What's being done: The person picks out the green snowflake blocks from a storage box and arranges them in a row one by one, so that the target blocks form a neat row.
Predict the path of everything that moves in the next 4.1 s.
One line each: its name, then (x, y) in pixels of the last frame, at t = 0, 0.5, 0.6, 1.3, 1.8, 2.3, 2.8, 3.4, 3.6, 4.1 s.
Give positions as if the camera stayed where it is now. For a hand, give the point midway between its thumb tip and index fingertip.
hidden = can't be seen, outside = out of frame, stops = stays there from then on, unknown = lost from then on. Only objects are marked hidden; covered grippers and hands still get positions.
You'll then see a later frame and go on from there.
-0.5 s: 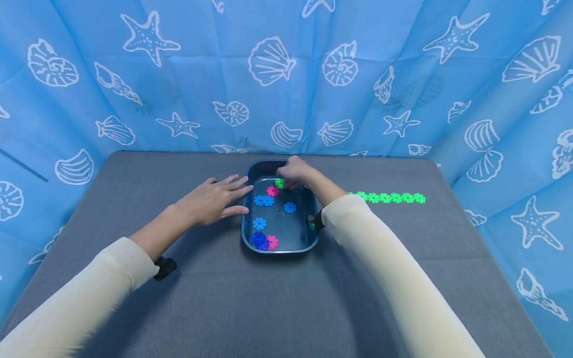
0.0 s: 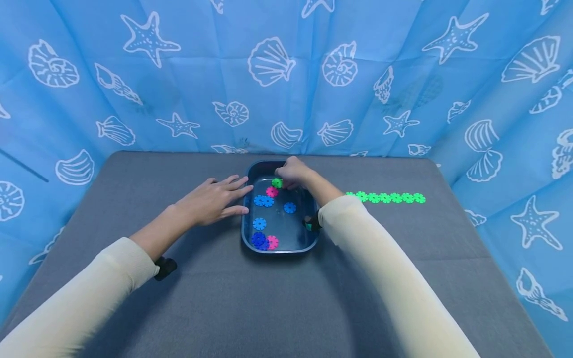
green snowflake block: (277, 183) (262, 184) (258, 184) (254, 181) (256, 180) (259, 180) (294, 181) (371, 183) (397, 178) (431, 188)
right hand: (283, 174) (271, 177) (269, 178) (258, 181) (259, 181) (269, 179) (305, 177) (380, 179) (405, 177) (440, 187)

